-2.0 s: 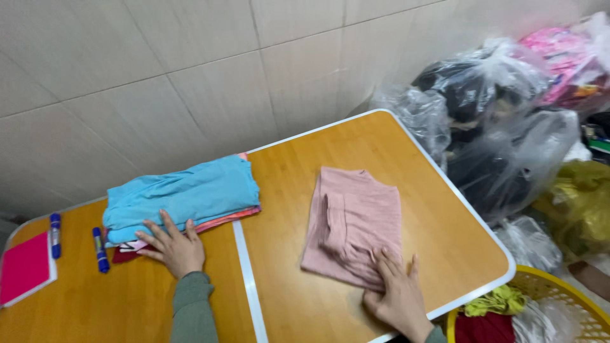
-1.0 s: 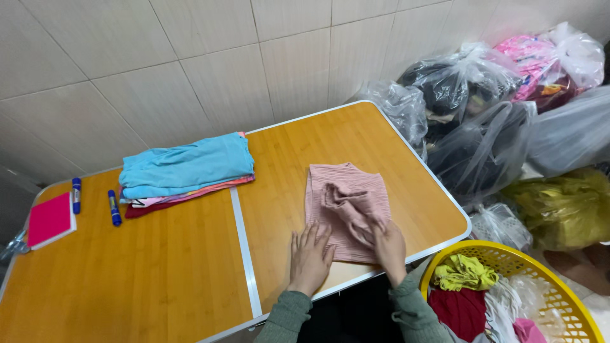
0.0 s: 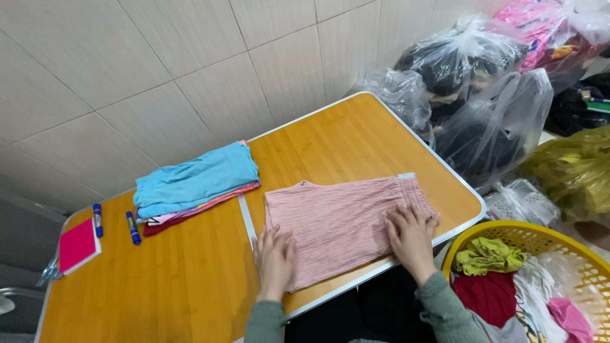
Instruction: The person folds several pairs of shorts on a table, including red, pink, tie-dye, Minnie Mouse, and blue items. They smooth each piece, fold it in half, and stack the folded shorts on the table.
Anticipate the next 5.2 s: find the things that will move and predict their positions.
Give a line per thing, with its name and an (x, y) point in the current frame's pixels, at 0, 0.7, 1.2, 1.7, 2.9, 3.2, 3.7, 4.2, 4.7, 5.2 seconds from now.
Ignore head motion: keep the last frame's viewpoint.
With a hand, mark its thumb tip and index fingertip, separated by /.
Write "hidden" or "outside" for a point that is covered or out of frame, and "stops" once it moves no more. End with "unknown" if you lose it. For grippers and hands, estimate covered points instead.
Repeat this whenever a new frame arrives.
pink ribbed shorts: (345, 229) (341, 228) (338, 227) (337, 222) stops
left hand: (293, 242)/(290, 235) (287, 214)/(283, 199) (272, 209)/(268, 207) (288, 207)/(267, 190) (307, 225)/(292, 206) (296, 225)/(294, 213) (297, 226)/(293, 214) (298, 228)/(293, 214) (297, 228)/(293, 213) (304, 229)/(290, 209)
right hand: (385, 222)/(388, 210) (382, 197)/(379, 189) (380, 179)/(377, 182) (364, 189)/(366, 176) (385, 219)/(407, 196) (385, 225)/(414, 211) (398, 218)/(409, 210) (388, 231)/(402, 206) (392, 227)/(411, 202) (367, 217)/(378, 190)

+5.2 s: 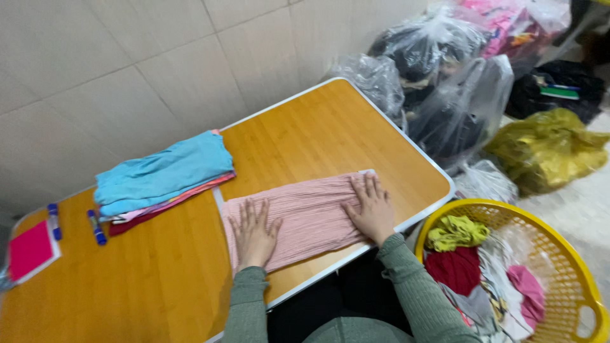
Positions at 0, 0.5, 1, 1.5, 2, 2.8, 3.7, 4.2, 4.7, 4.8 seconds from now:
pink ribbed shorts: (305, 218) (305, 218) (305, 218) (306, 218) (298, 217) (250, 232) stops
stack of folded shorts with blue pair on top: (166, 177) (166, 177) (166, 177) (166, 177) (166, 177) (166, 177) (145, 161) (169, 168) (179, 173) (180, 172)
left hand: (279, 221)/(264, 201) (333, 213)/(321, 190) (287, 216)/(269, 201) (247, 211)/(217, 212) (235, 214)/(218, 215) (199, 220)/(176, 211) (112, 202)/(112, 175) (142, 208)/(139, 193) (134, 188)/(122, 207) (136, 189)/(117, 204)
right hand: (341, 204)/(351, 177) (350, 198)/(361, 175) (360, 196)/(379, 177) (362, 193)/(388, 192) (342, 190)/(363, 183) (270, 200)/(268, 175) (201, 165)/(179, 156) (222, 178)/(213, 169) (218, 154)/(242, 152) (218, 154)/(242, 145)

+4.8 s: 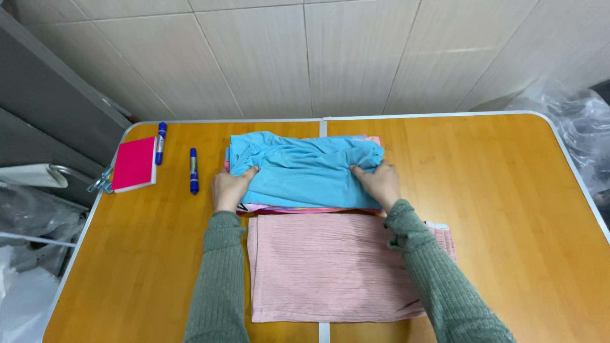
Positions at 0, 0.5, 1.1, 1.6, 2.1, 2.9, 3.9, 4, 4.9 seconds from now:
pink ribbed shorts: (343, 268) (343, 268) (343, 268) (343, 268) (343, 268) (297, 205) (274, 193) stops
stack of folded shorts with blue pair on top: (305, 172) (306, 163) (355, 272) (361, 291) (361, 291) (289, 165) (273, 157) stops
left hand: (256, 171)/(232, 174) (251, 156)/(238, 151) (273, 273)/(256, 263) (317, 298)/(294, 269) (349, 322)/(324, 288) (300, 205)/(286, 174) (286, 219)/(268, 189) (297, 241)/(282, 209) outside
right hand: (351, 169)/(379, 166) (365, 157)/(384, 145) (441, 277)/(461, 254) (420, 306)/(447, 275) (417, 333)/(448, 296) (325, 205)/(335, 165) (342, 261)/(358, 228) (354, 283)/(367, 246) outside

